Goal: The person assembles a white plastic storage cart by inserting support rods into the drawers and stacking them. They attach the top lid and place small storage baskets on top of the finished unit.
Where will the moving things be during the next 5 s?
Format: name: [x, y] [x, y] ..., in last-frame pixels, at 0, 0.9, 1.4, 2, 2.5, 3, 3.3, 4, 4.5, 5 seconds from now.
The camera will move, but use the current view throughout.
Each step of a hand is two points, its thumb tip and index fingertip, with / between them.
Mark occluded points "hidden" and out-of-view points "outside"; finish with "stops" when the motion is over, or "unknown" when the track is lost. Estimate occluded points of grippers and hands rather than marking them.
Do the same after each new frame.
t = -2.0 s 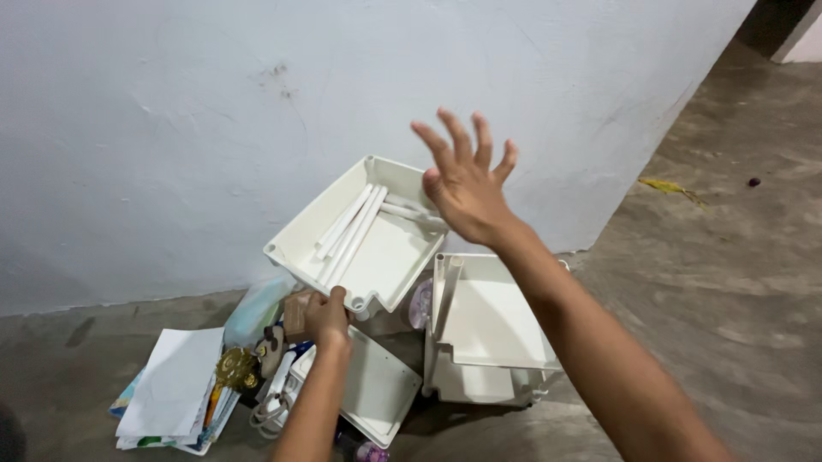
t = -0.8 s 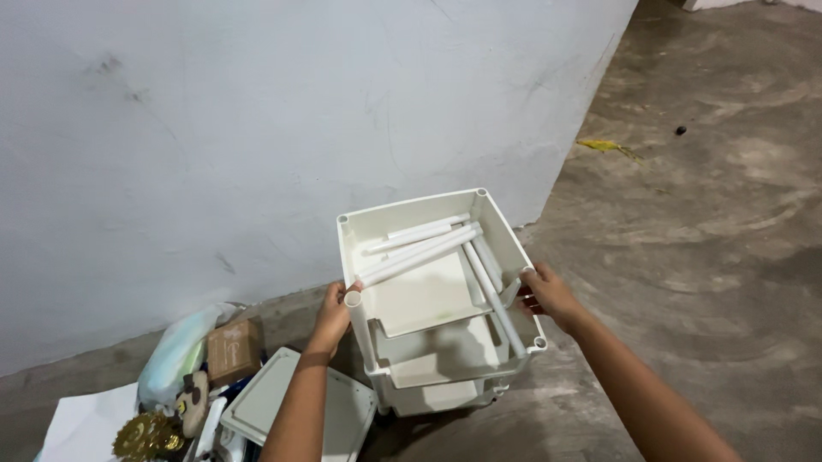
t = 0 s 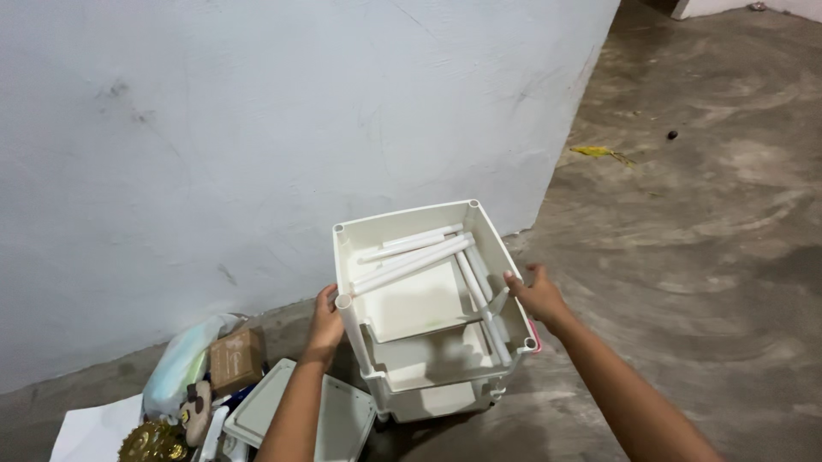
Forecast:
white plastic cart drawer: [430, 273] [423, 269] [425, 276] [421, 266] [421, 266] [421, 266] [421, 266] [421, 266] [413, 261] [413, 244]
white support rod: [485, 308] [502, 288] [546, 300] [544, 283] [543, 280] [539, 298] [540, 288] [535, 299] [534, 302] [532, 305]
left hand: [350, 299]/[335, 287] [372, 319]/[350, 305] [489, 307]/[485, 293] [554, 300]/[544, 286] [540, 296]/[543, 289] [548, 304]/[544, 296] [550, 304]/[543, 295] [501, 307]/[502, 299] [408, 311]/[407, 311] [408, 288]/[389, 276]
right hand: [508, 274]/[530, 267] [534, 281]/[542, 271] [560, 262]/[569, 244] [554, 271]/[557, 250] [549, 250]/[553, 218] [516, 236]/[520, 196] [581, 142]/[597, 81] [510, 232]/[510, 217] [513, 234]/[509, 225] [518, 241]/[513, 239]

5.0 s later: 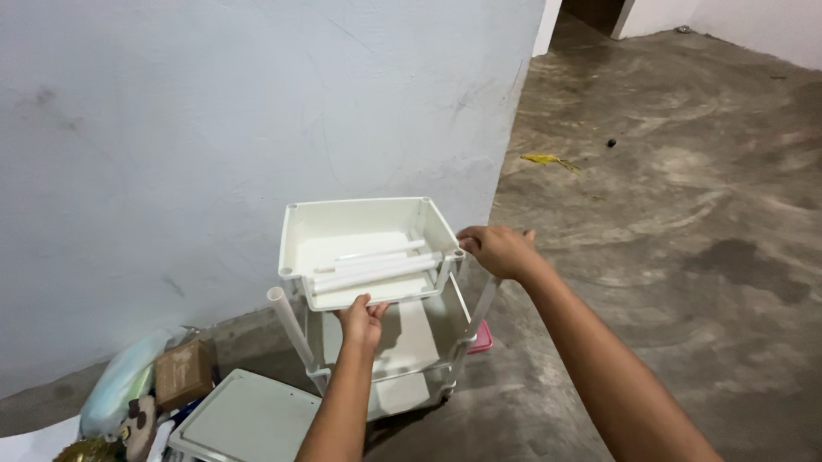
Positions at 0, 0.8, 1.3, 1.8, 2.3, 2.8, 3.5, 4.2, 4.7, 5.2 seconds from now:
white plastic cart drawer: [367, 252] [332, 203] [331, 231] [317, 226] [326, 237] [294, 247] [302, 275] [330, 242] [329, 237] [325, 233]
white support rod: [483, 305] [488, 315] [498, 295] stops
white support rod: hidden [348, 208] [348, 208] [294, 205] [328, 156] [527, 158] [495, 270] [468, 273] [467, 249] [465, 210]
left hand: [368, 297]/[349, 287] [314, 261]/[318, 260] [309, 297]/[305, 287] [306, 310]/[296, 298] [309, 333]/[307, 328] [296, 336]/[284, 330] [304, 357]/[299, 350] [327, 322]/[319, 316] [325, 317]/[317, 312] [322, 317]/[321, 312]
right hand: [468, 243]/[465, 242] [469, 243]/[481, 251] [477, 182]/[481, 187] [359, 242]/[360, 222] [357, 202]/[361, 194] [519, 185]/[519, 179] [497, 279]/[492, 280] [473, 299]/[473, 272] [462, 200]/[467, 171] [496, 171]/[509, 143]

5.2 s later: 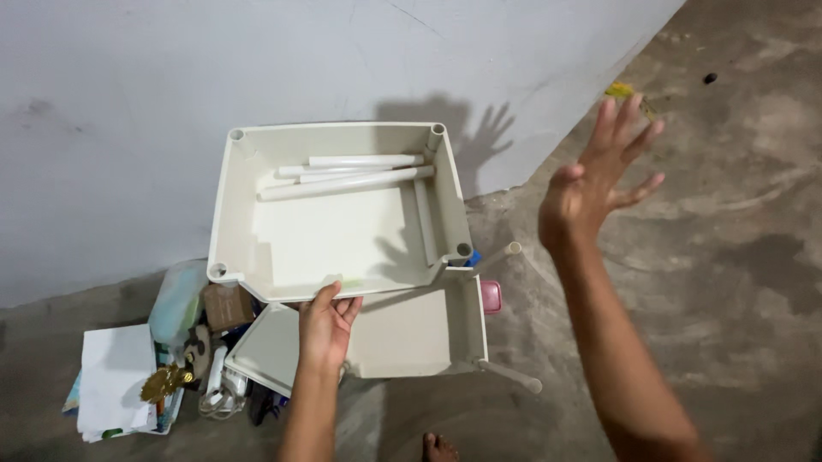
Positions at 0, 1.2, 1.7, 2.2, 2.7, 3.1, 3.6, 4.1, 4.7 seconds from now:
white plastic cart drawer: [339, 213] [399, 220] [401, 243] [386, 230] [325, 230] [240, 235] [229, 242] [225, 238] [222, 241]
white support rod: [344, 184] [344, 184] [344, 184] [352, 295] [341, 222] [416, 210] [399, 254] [370, 249] [369, 240]
left hand: [336, 286]/[336, 278] [244, 281]/[215, 267] [287, 268]/[298, 223] [278, 272]/[283, 226] [241, 289]/[231, 243] [191, 321]/[164, 283] [183, 328]/[152, 291] [180, 326]/[151, 290] [173, 332]/[141, 294]
right hand: [571, 168]/[604, 122] [503, 234]/[502, 213] [504, 230]/[501, 216] [438, 278]/[433, 262] [431, 226]/[433, 204] [471, 264]/[465, 227] [440, 263]/[433, 251] [398, 234]/[402, 228] [454, 126]/[465, 70]

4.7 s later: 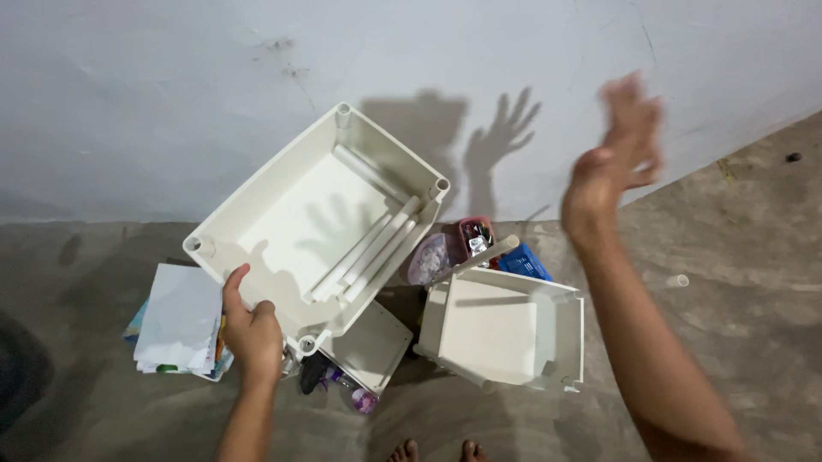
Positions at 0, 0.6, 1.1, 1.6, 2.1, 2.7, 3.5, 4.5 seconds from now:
white plastic cart drawer: [320, 228] [329, 233] [321, 233] [325, 236] [318, 246] [447, 335] [559, 300] [532, 306]
left hand: [265, 308]/[244, 267] [271, 313]/[252, 273] [270, 316]/[251, 277] [269, 317]/[246, 277] [251, 346]/[220, 300] [302, 423]/[293, 347] [400, 330]/[393, 304] [405, 355]/[402, 338]
right hand: [600, 158]/[613, 102] [463, 198]/[475, 166] [453, 198]/[464, 168] [507, 318]/[510, 249] [480, 316]/[486, 290] [714, 390]/[685, 380] [699, 374]/[687, 354] [642, 372]/[633, 359]

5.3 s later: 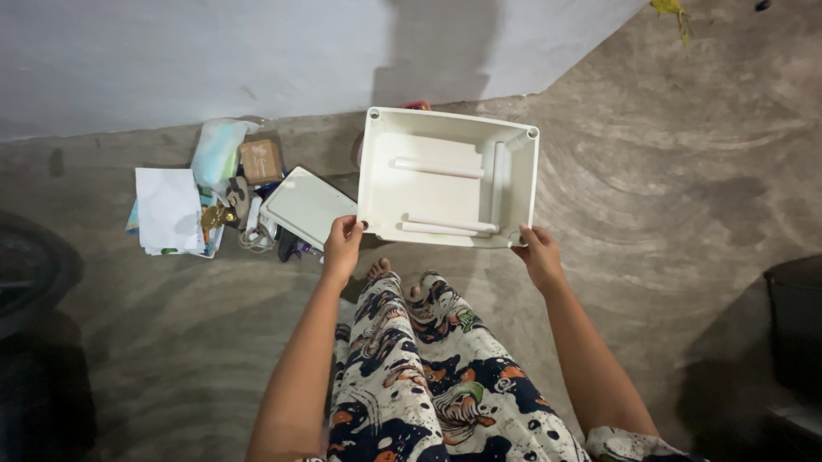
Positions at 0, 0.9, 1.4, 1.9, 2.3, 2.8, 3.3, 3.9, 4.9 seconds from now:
white plastic cart drawer: [447, 177] [440, 181] [446, 184] [448, 189] [446, 190] [420, 190] [406, 201] [430, 204] [455, 196]
left hand: [359, 225]/[355, 221] [356, 223]/[355, 222] [362, 228]/[358, 228] [366, 231]/[362, 228] [360, 243]/[363, 230] [355, 236]/[356, 230] [351, 243]/[348, 237] [339, 239]/[335, 230] [380, 208]/[368, 208]
right hand: [526, 228]/[523, 231] [521, 232]/[513, 232] [523, 236]/[519, 241] [525, 240]/[522, 247] [521, 242]/[537, 227] [356, 261]/[348, 231] [355, 249]/[350, 232] [427, 238]/[424, 221] [544, 221]/[532, 231]

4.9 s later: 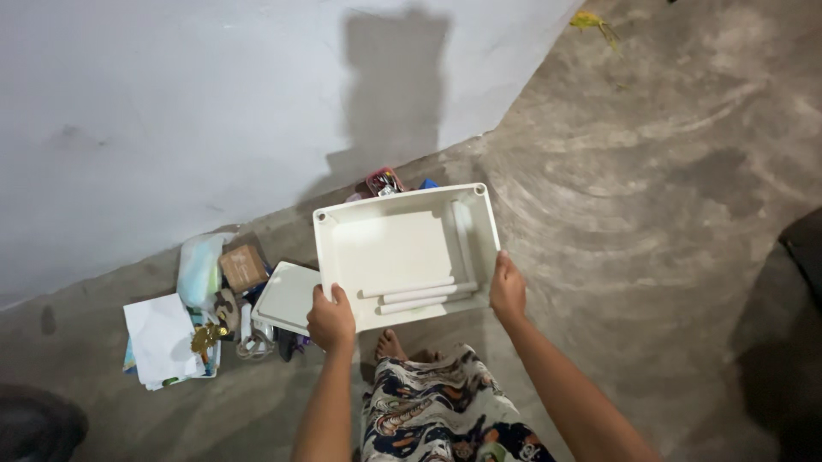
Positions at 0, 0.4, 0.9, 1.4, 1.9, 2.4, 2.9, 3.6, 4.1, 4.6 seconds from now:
white plastic cart drawer: [406, 257] [413, 258] [405, 248] [378, 253] [349, 286] [328, 302] [338, 297] [323, 297] [324, 287] [324, 287]
white support rod: [333, 229] [333, 229] [333, 229] [333, 229] [333, 229] [329, 283] [338, 285] [330, 291] stops
left hand: [336, 286]/[326, 288] [343, 291]/[332, 288] [347, 301]/[335, 288] [366, 314]/[348, 310] [313, 317]/[319, 304] [290, 300]/[292, 290] [290, 302]/[294, 294] [286, 305]/[285, 298] [290, 302]/[291, 294] [292, 301]/[291, 289]
right hand: [504, 253]/[498, 264] [504, 253]/[496, 265] [493, 234]/[492, 247] [443, 231]/[460, 207] [324, 278]/[319, 263] [282, 306]/[281, 287] [293, 295]/[300, 285] [273, 301]/[279, 294] [225, 299]/[232, 259] [256, 264]/[267, 225]

